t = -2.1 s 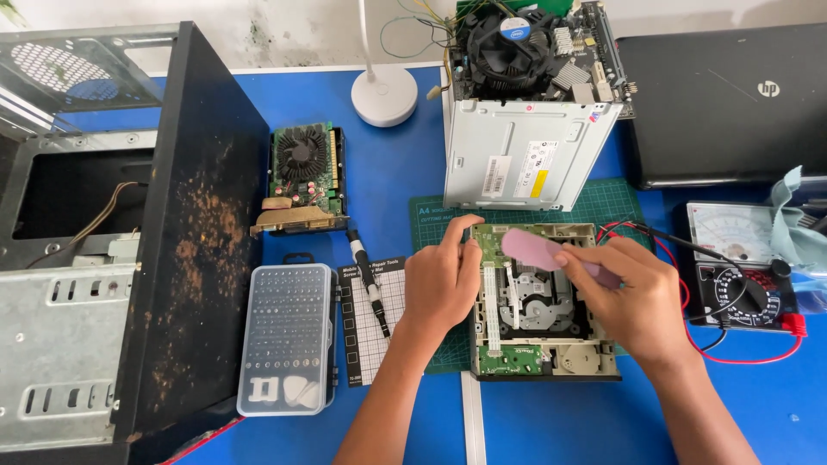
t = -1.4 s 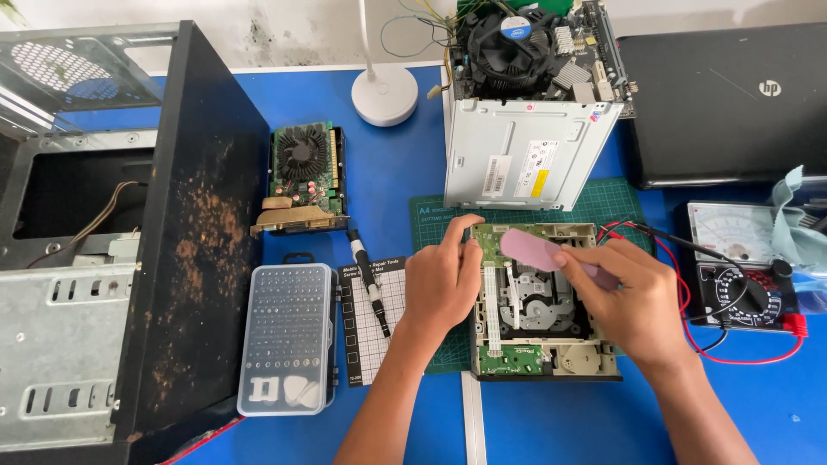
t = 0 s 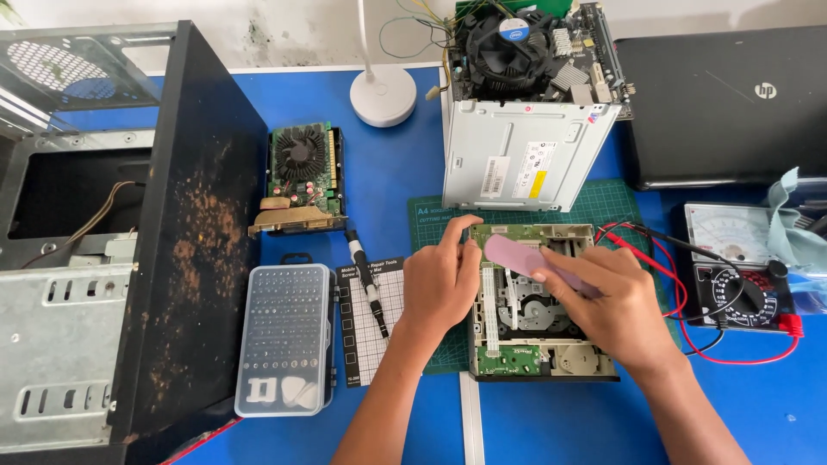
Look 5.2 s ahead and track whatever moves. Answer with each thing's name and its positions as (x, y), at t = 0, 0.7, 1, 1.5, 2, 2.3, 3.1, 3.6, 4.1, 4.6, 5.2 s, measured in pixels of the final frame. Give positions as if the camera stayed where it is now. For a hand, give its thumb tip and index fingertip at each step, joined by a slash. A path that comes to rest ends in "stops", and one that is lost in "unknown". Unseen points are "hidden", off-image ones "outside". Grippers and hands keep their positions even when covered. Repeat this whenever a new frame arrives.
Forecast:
pink cleaning brush: (540, 264) (561, 246) (562, 248) (572, 242) (576, 240) (575, 242) (583, 249) (591, 248) (596, 246) (588, 250) (578, 247)
right hand: (543, 272)/(545, 260) (566, 257)/(567, 223) (567, 255)/(568, 229) (582, 245)/(577, 227) (589, 243)/(584, 224) (585, 246)/(578, 226) (588, 245)/(592, 250) (595, 240)/(601, 246) (602, 239)/(605, 240) (593, 244)/(599, 254) (582, 245)/(587, 235)

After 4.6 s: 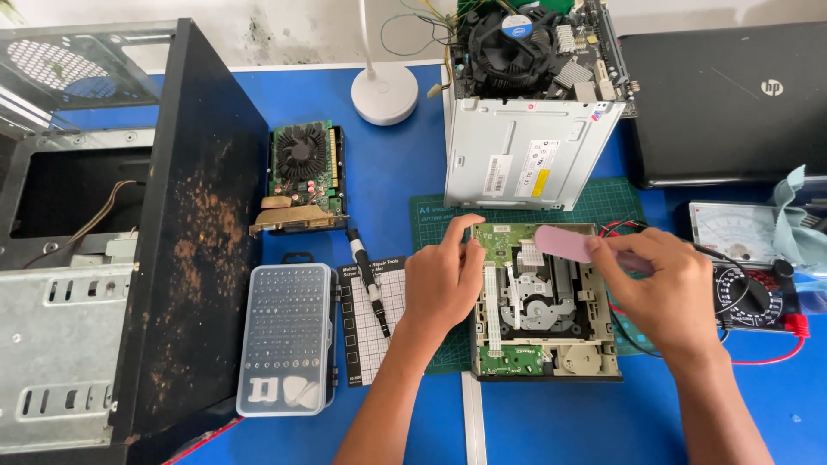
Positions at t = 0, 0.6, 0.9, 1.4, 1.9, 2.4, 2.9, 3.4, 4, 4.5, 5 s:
pink cleaning brush: (591, 249) (581, 246) (577, 244) (579, 239) (586, 239) (598, 245) (595, 249) (590, 251) (597, 246) (578, 246) (556, 244)
right hand: (596, 243)/(602, 253) (585, 244)/(590, 234) (582, 243)/(582, 235) (580, 247)/(587, 224) (587, 246)/(595, 228) (597, 243)/(606, 238) (597, 243)/(606, 246) (592, 245)/(600, 251) (600, 241)/(609, 244) (586, 244)/(585, 233) (565, 260)/(562, 231)

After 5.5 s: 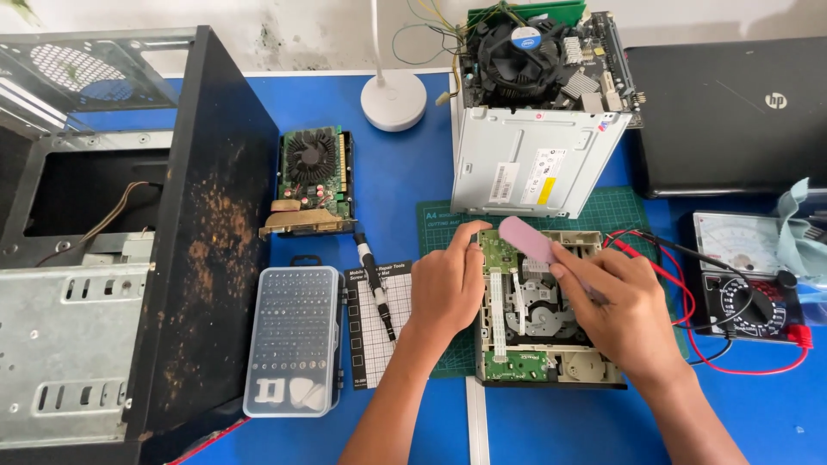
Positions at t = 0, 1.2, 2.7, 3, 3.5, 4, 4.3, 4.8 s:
pink cleaning brush: (549, 256) (531, 259) (536, 264) (536, 269) (537, 268) (539, 261) (538, 263) (543, 271)
right hand: (561, 271)/(555, 244) (549, 285)/(537, 252) (552, 284)/(544, 255) (550, 287)/(540, 265) (550, 284)/(540, 268) (551, 277)/(546, 264) (550, 279)/(547, 265) (553, 283)/(551, 275)

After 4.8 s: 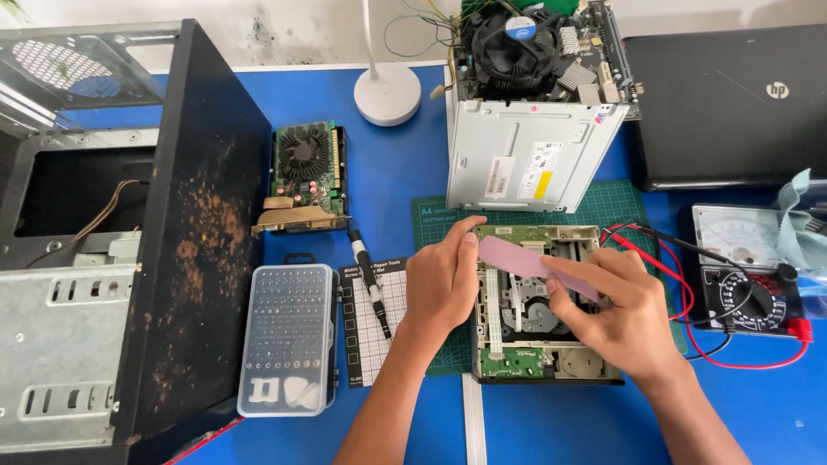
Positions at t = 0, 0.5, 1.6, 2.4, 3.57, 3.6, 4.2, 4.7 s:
right hand: (549, 278)/(547, 270) (550, 284)/(548, 275) (542, 277)/(535, 258) (536, 285)/(526, 266) (539, 280)/(532, 262) (537, 282)/(528, 265) (539, 280)/(533, 262) (553, 274)/(550, 248)

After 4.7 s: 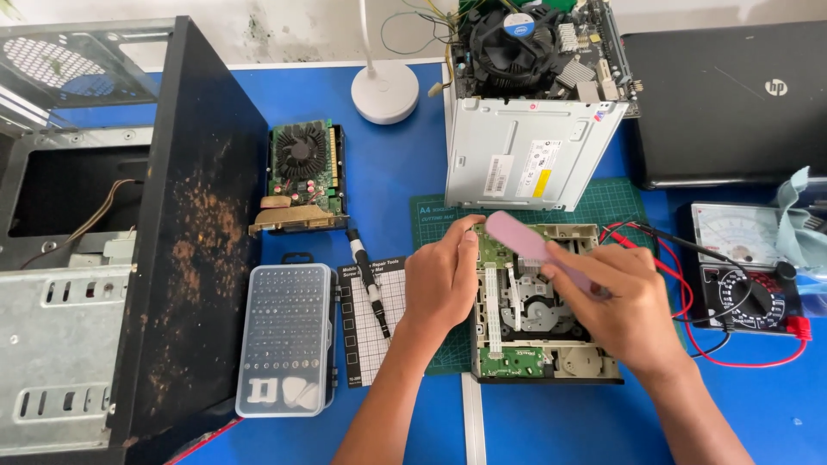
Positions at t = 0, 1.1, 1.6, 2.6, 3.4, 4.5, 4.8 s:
pink cleaning brush: (543, 253) (553, 245) (554, 253) (533, 261) (529, 264) (540, 271) (540, 271)
right hand: (553, 273)/(550, 247) (567, 258)/(567, 236) (562, 265)/(566, 245) (546, 274)/(539, 260) (539, 289)/(532, 257) (547, 278)/(547, 268) (547, 288)/(548, 266)

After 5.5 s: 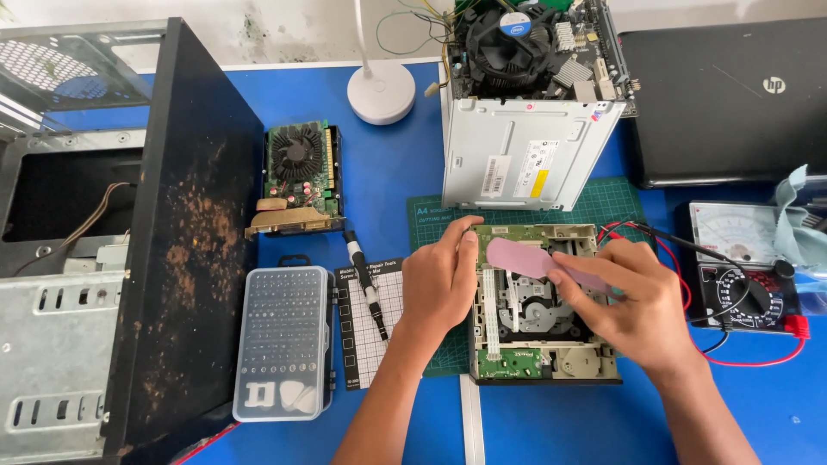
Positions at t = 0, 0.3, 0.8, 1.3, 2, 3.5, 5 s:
pink cleaning brush: (548, 265) (549, 265) (545, 264) (567, 257) (560, 261) (561, 258) (583, 253)
right hand: (559, 279)/(559, 258) (562, 270)/(557, 250) (551, 276)/(554, 250) (573, 259)/(578, 242) (564, 267)/(570, 248) (565, 264)/(570, 246) (590, 252)/(608, 268)

